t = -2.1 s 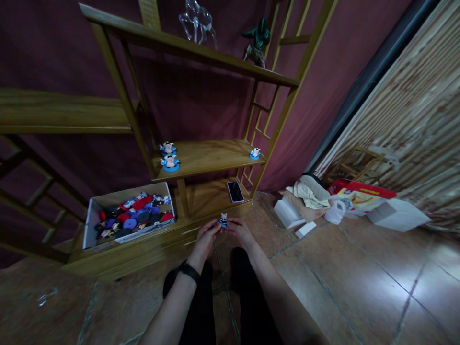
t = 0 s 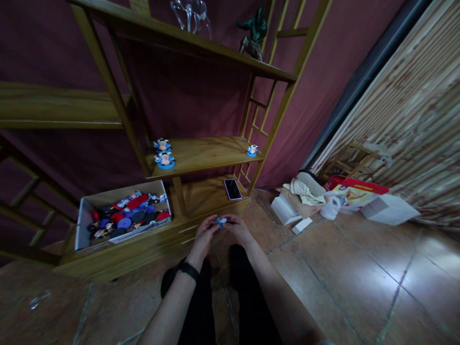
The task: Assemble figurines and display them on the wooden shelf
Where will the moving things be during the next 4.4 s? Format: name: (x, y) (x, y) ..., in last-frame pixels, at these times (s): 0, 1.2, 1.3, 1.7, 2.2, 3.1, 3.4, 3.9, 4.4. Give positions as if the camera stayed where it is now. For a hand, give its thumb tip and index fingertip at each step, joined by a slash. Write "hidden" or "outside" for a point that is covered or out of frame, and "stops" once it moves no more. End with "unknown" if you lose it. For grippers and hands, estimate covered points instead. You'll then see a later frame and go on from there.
small white figurine on blue base: (221, 221) (222, 219) (222, 220) (226, 214) (234, 205) (243, 137) (243, 142) stops
left hand: (220, 225)/(217, 216) (219, 222)/(220, 217) (220, 223)/(220, 218) (229, 220)/(227, 212) (232, 209)/(232, 202) (225, 200)/(226, 199) stops
right hand: (224, 225)/(223, 219) (224, 220)/(223, 219) (224, 221)/(223, 219) (228, 217)/(228, 214) (235, 207)/(234, 205) (244, 139)/(244, 138) (245, 145)/(242, 142) stops

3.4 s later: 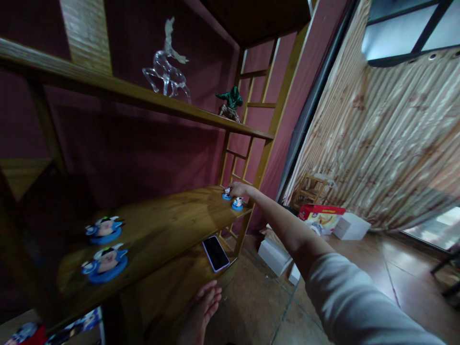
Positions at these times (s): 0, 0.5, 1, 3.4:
left hand: (215, 288)/(215, 283) (214, 289)/(213, 283) (213, 290)/(212, 283) outside
right hand: (230, 197)/(226, 194) (227, 194)/(224, 192) (228, 195)/(224, 192) outside

